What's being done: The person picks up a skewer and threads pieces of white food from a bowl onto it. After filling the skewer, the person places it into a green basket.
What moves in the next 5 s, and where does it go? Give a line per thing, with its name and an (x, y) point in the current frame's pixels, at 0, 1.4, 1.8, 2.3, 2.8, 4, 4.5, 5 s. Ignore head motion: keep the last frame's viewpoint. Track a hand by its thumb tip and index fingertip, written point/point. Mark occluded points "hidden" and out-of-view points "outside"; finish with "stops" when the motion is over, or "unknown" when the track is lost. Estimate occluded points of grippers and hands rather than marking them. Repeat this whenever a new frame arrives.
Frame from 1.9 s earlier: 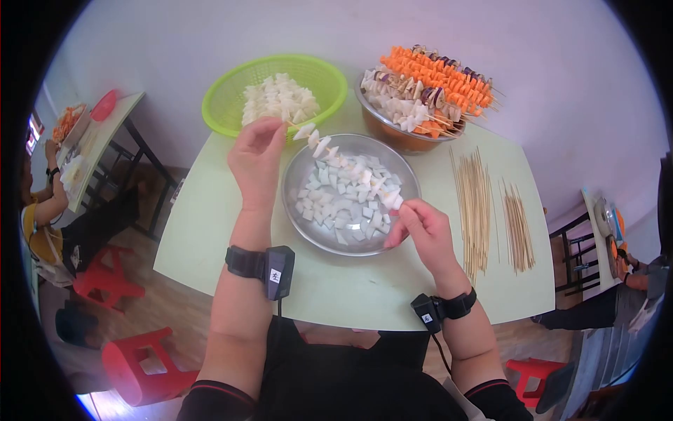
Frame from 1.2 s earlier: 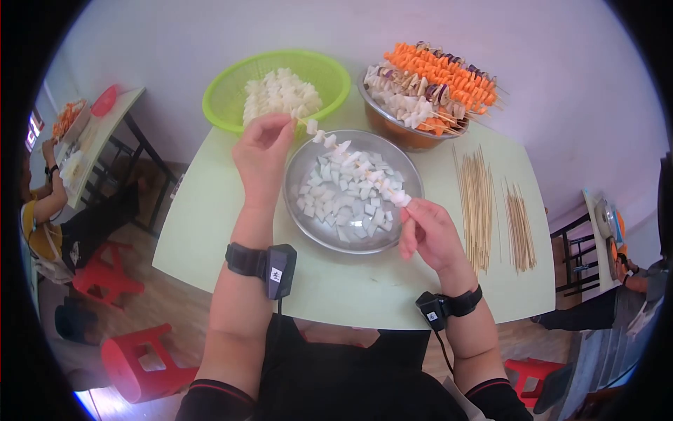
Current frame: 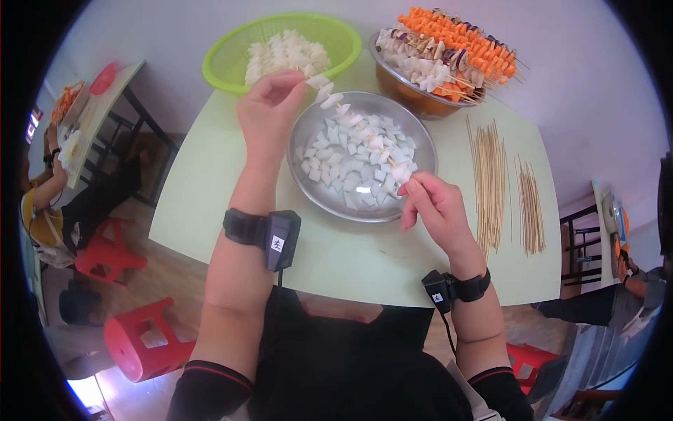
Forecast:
bamboo skewer loaded with white food pieces: (363, 127) (410, 109) (380, 128) (374, 130) (370, 127) (369, 122) (370, 122) (384, 101)
small white food piece: (312, 81) (370, 65) (329, 90) (324, 94) (321, 91) (321, 86) (320, 83) (341, 66)
small white food piece: hidden hidden (308, 86) (300, 79) (298, 79) (306, 76) (309, 75) (331, 60)
left hand: (303, 85)/(299, 80) (335, 157)/(336, 148) (306, 93)/(301, 86) (297, 87)/(292, 81) (297, 87)/(291, 81) (300, 88)/(295, 79) (306, 86)/(300, 79) (312, 87)/(308, 84)
right hand: (413, 182)/(405, 198) (457, 161)/(446, 179) (439, 172)/(432, 193) (436, 172)/(431, 195) (433, 170)/(420, 185) (433, 170)/(418, 184) (435, 167)/(424, 187) (448, 161)/(438, 178)

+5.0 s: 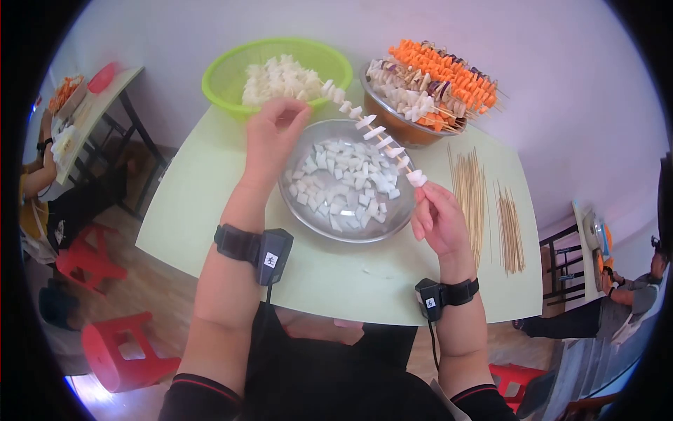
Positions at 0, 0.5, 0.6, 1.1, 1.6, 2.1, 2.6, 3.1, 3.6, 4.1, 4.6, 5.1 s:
bamboo skewer loaded with white food pieces: (372, 128) (378, 134) (378, 135) (374, 140) (376, 138) (359, 148) (356, 148) (354, 147) (350, 153) (348, 153) (349, 149) (348, 146)
small white food piece: (335, 94) (340, 99) (339, 100) (335, 106) (339, 105) (318, 118) (313, 120) (313, 117) (310, 118) (310, 118) (310, 114) (312, 110)
small white food piece: (327, 87) (331, 93) (331, 94) (328, 101) (331, 100) (309, 113) (305, 114) (304, 112) (302, 114) (302, 112) (303, 108) hidden
small white food piece: hidden hidden hidden hidden (337, 157) (298, 113) (297, 103) (294, 103) (292, 105) (295, 102) stops
left hand: (307, 112)/(304, 109) (336, 195)/(337, 184) (335, 198)/(336, 187) (341, 198)/(344, 192) (332, 164)/(334, 157) (296, 118)/(291, 111) (292, 112)/(285, 104) (288, 108)/(283, 102) stops
right hand: (430, 185)/(420, 200) (432, 184)/(421, 199) (432, 183)/(420, 201) (428, 184)/(418, 200) (430, 185)/(419, 202) (424, 189)/(415, 208) (421, 191)/(412, 210) (414, 191)/(402, 201) (412, 195)/(399, 214) (408, 200)/(397, 220) (407, 199)/(397, 219) (409, 196)/(396, 213)

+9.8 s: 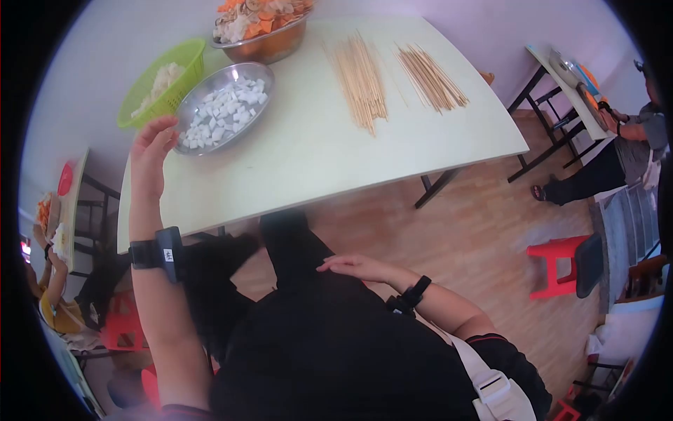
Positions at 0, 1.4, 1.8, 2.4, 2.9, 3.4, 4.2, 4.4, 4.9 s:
thin bare bamboo skewer: hidden (358, 10) (214, 67) (207, 60) (213, 67) (214, 70) (206, 73) (204, 75) (201, 77)
small white food piece: hidden hidden hidden (201, 84) (190, 80) (190, 79) (168, 70) stops
left hand: (168, 130)/(171, 119) (220, 116)/(223, 104) (225, 113)/(224, 106) (200, 91)/(196, 88) (188, 85)/(184, 83) (188, 84)/(187, 83) (168, 76)/(164, 74) stops
right hand: (331, 268)/(321, 270) (356, 11)/(355, 13) (208, 45)/(205, 39) (208, 60)/(207, 66) (213, 68)/(212, 71) (213, 70)/(213, 75) (208, 73)/(207, 74) (203, 75)/(201, 79) (199, 77)/(197, 79)

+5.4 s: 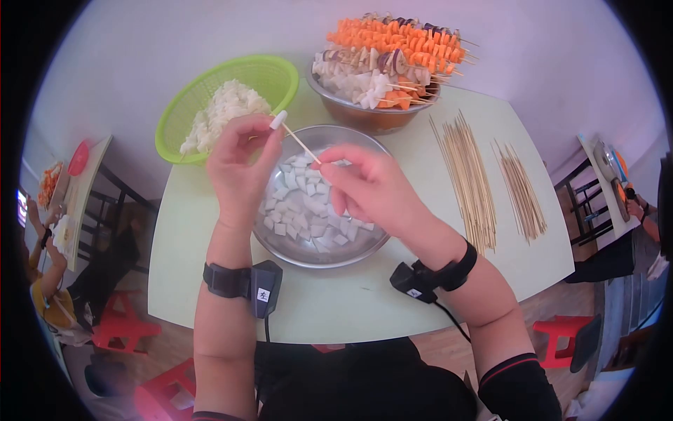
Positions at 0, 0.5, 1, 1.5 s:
thin bare bamboo skewer: (331, 177) (333, 178) (280, 147) (345, 170)
small white food piece: (279, 120) (275, 121) (198, 117) (282, 123)
left hand: (275, 136)/(269, 123) (274, 133)/(264, 118) (203, 124)/(192, 120) (284, 136)/(275, 124)
right hand: (330, 165)/(319, 168) (326, 168)/(312, 173) (323, 177)/(317, 190) (332, 164)/(322, 189)

